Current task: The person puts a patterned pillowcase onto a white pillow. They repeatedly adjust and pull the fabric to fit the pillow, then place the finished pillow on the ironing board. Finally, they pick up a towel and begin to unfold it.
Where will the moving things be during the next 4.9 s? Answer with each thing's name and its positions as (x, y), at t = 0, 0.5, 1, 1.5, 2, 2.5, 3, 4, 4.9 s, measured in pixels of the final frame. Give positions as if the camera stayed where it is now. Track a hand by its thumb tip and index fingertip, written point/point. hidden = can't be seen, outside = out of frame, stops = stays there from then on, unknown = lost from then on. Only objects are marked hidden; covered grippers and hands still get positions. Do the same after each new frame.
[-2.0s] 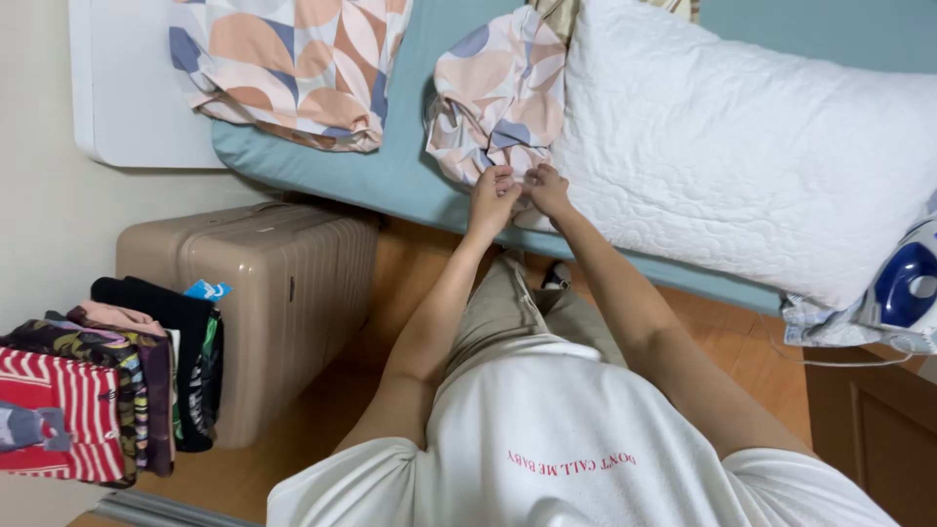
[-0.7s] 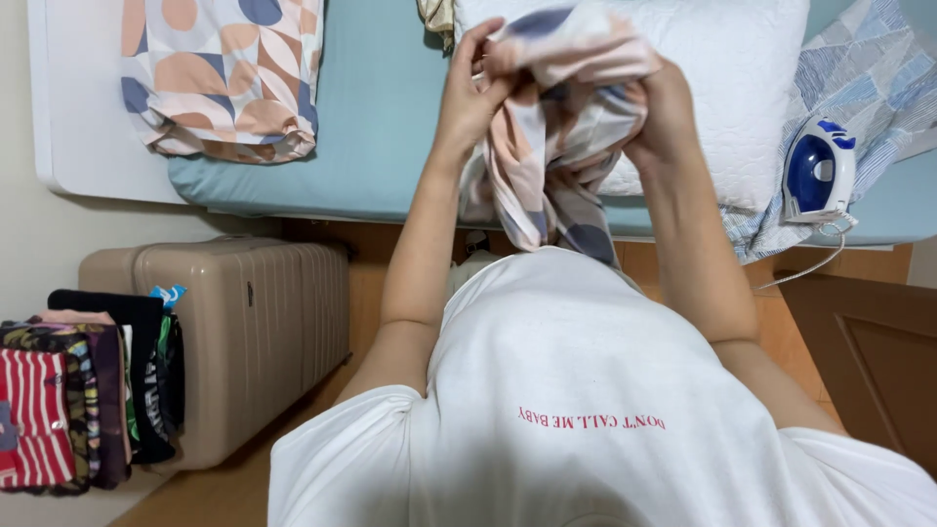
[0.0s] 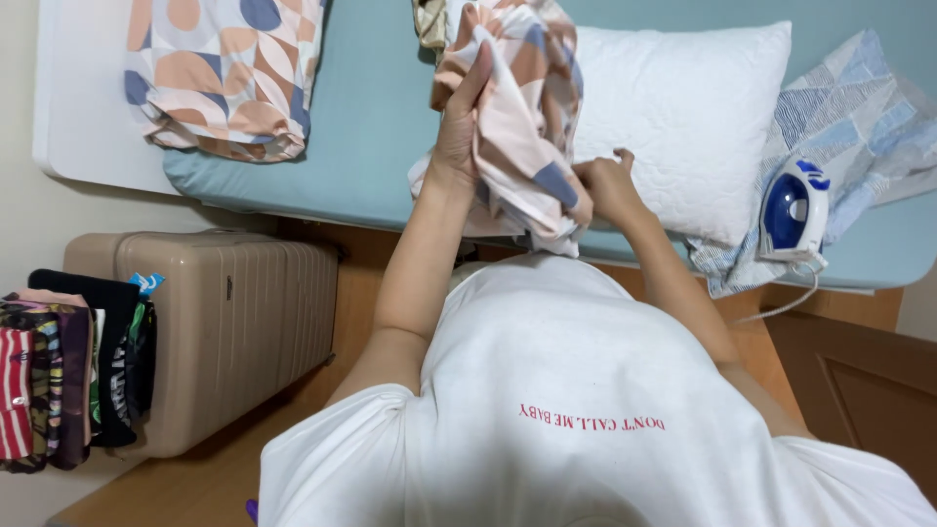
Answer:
peach and blue patterned pillowcase: (520, 117) (560, 110) (658, 123) (481, 116) (595, 183) (595, 165) (533, 125) (532, 132) (549, 91)
left hand: (481, 56)/(522, 66) (439, 128)/(430, 128) (535, 122)/(555, 99) (575, 127)/(602, 98) (590, 113)/(600, 120) (618, 69)/(628, 59) outside outside/(459, 1) (494, 91)/(499, 57)
right hand: (570, 192)/(567, 188) (754, 36)/(737, 35) (835, 36)/(787, 30) (632, 129)/(621, 114) (610, 154)/(631, 135) (590, 165)/(632, 68) (616, 162)/(614, 142) (573, 162)/(579, 149) (597, 67)/(606, 35)

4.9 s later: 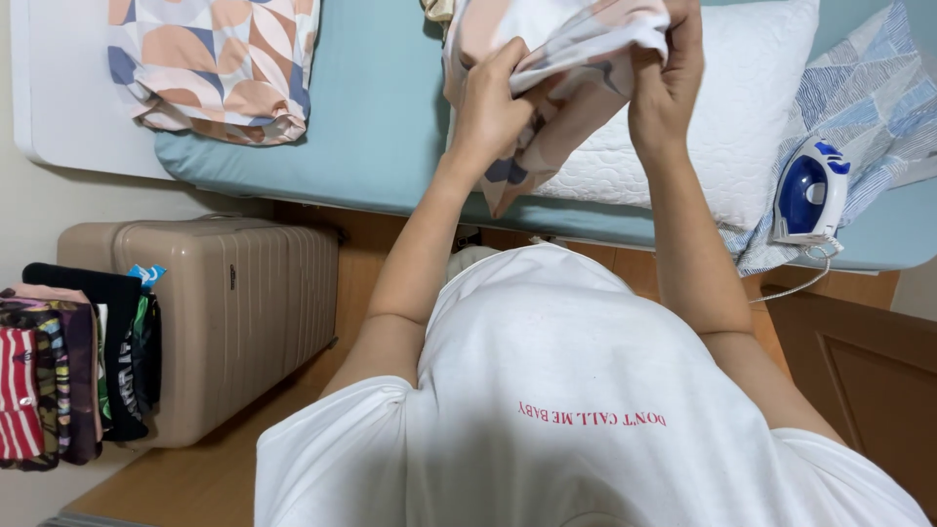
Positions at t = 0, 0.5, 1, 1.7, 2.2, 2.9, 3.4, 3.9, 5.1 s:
peach and blue patterned pillowcase: (564, 81) (472, 63) (266, 33) (370, 21) outside outside outside (385, 28) outside
white quilted pillow: (710, 124) (710, 124) (710, 124) (710, 124) (710, 124) outside outside outside (532, 47)
left hand: (504, 79)/(511, 43) (411, 13)/outside (214, 89)/(203, 85) (312, 41)/(319, 48) outside/(294, 5) outside outside outside (634, 45)/(668, 18)
right hand: (617, 56)/(629, 22) (529, 10)/(520, 3) unknown

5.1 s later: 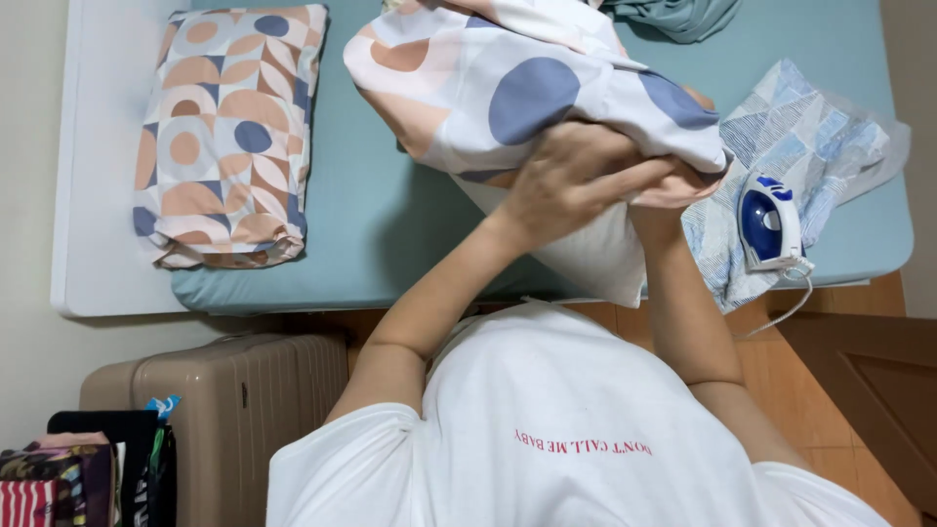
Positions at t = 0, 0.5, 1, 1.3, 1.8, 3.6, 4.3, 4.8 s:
peach and blue patterned pillowcase: (520, 81) (531, 68) (537, 65) (551, 54) (596, 73) (587, 90) (568, 107) (567, 107)
white quilted pillow: (578, 242) (567, 216) (540, 182) (572, 208) (578, 192) (525, 208) stops
left hand: (637, 178)/(664, 159) (656, 108)/(661, 76) (729, 140)/(753, 103) (669, 141)/(666, 107) (462, 83)/(451, 64) outside (495, 48)/(488, 54) (429, 85)/(399, 58)
right hand: (648, 93)/(676, 56) (678, 158)/(706, 147) (674, 141)/(746, 140) (724, 118)/(745, 110) (749, 154)/(757, 156) (732, 143)/(752, 124) (572, 92)/(597, 42) (724, 9)/outside

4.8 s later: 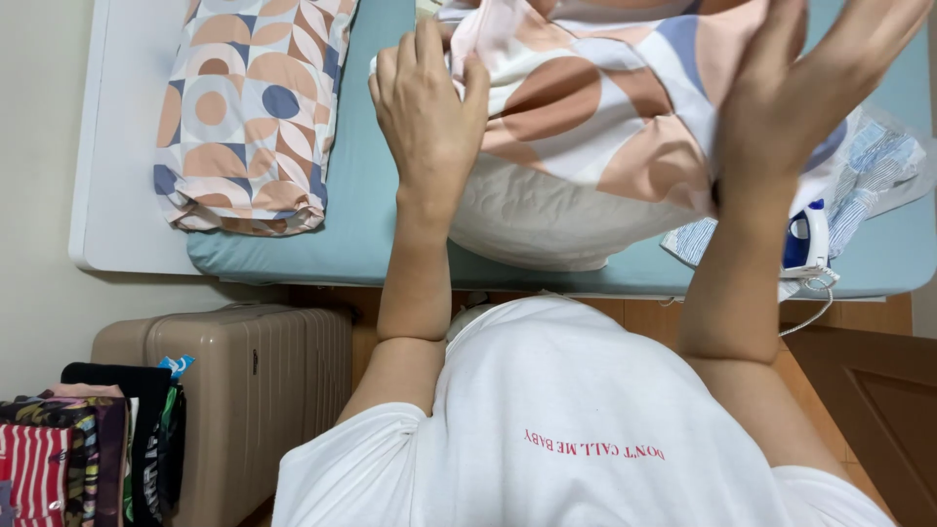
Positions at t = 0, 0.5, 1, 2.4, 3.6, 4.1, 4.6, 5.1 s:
peach and blue patterned pillowcase: (615, 95) (658, 57) (670, 85) (617, 49) (611, 50) (627, 95) (633, 86) (639, 80)
white quilted pillow: (549, 205) (536, 179) (540, 200) (567, 155) (565, 161) (547, 199) (567, 213) (559, 209)
left hand: (472, 60)/(444, 28) (427, 46)/(445, 52) (538, 61)/(478, 11) (384, 61)/(369, 16) (455, 149)/(449, 137) (479, 106)/(461, 97) (549, 180)/(526, 177) (520, 144)/(498, 127)
right hand: (799, 3)/outside (655, 92)/(650, 82) (518, 132)/(538, 94) (849, 86)/(863, 50) (750, 83)/(754, 85) (677, 190)/(679, 185) (613, 138)/(681, 107) (624, 173)/(663, 172)

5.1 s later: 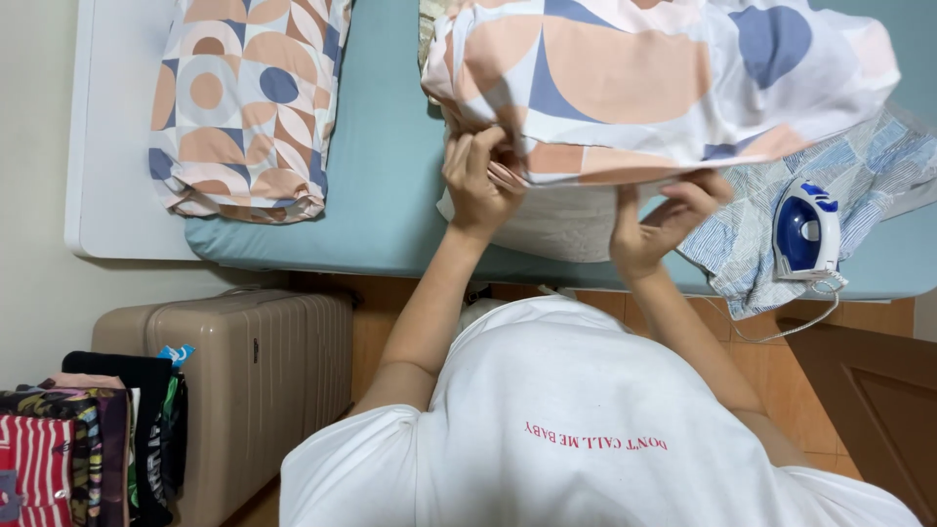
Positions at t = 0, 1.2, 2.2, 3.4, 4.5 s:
peach and blue patterned pillowcase: (651, 88) (631, 89) (707, 76) (596, 57) (605, 79)
white quilted pillow: (564, 217) (519, 187) (608, 181) (526, 168) (557, 198)
left hand: (526, 150)/(504, 132) (619, 186)/(631, 171) (605, 98)/(619, 87) (675, 209)/(676, 179) (455, 94)/(462, 69)
right hand: (632, 181)/(672, 182) (776, 135)/(755, 102) (910, 124)/(909, 120) (721, 144)/(719, 113) (731, 146)/(758, 125)

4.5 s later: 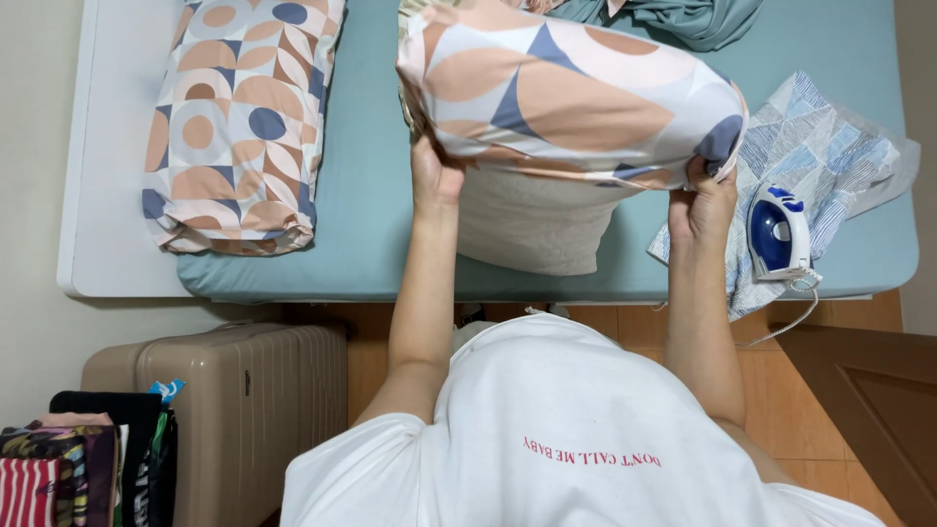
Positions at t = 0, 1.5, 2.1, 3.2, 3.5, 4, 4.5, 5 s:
peach and blue patterned pillowcase: (571, 100) (608, 96) (602, 100) (632, 93) (666, 97) (672, 92) (652, 91) (641, 101)
left hand: (432, 119)/(439, 96) (419, 140)/(446, 138) (494, 155)/(510, 146) (449, 117)/(440, 84) (473, 136)/(486, 122) (495, 90)/(515, 81) (495, 96)/(502, 82) (464, 145)/(481, 130)
right hand: (693, 156)/(716, 136) (729, 136)/(711, 115) (597, 175)/(585, 160) (620, 202)/(639, 157) (549, 205)/(586, 149) (618, 160)/(616, 154) (617, 149)/(597, 134) (578, 162)/(566, 153)

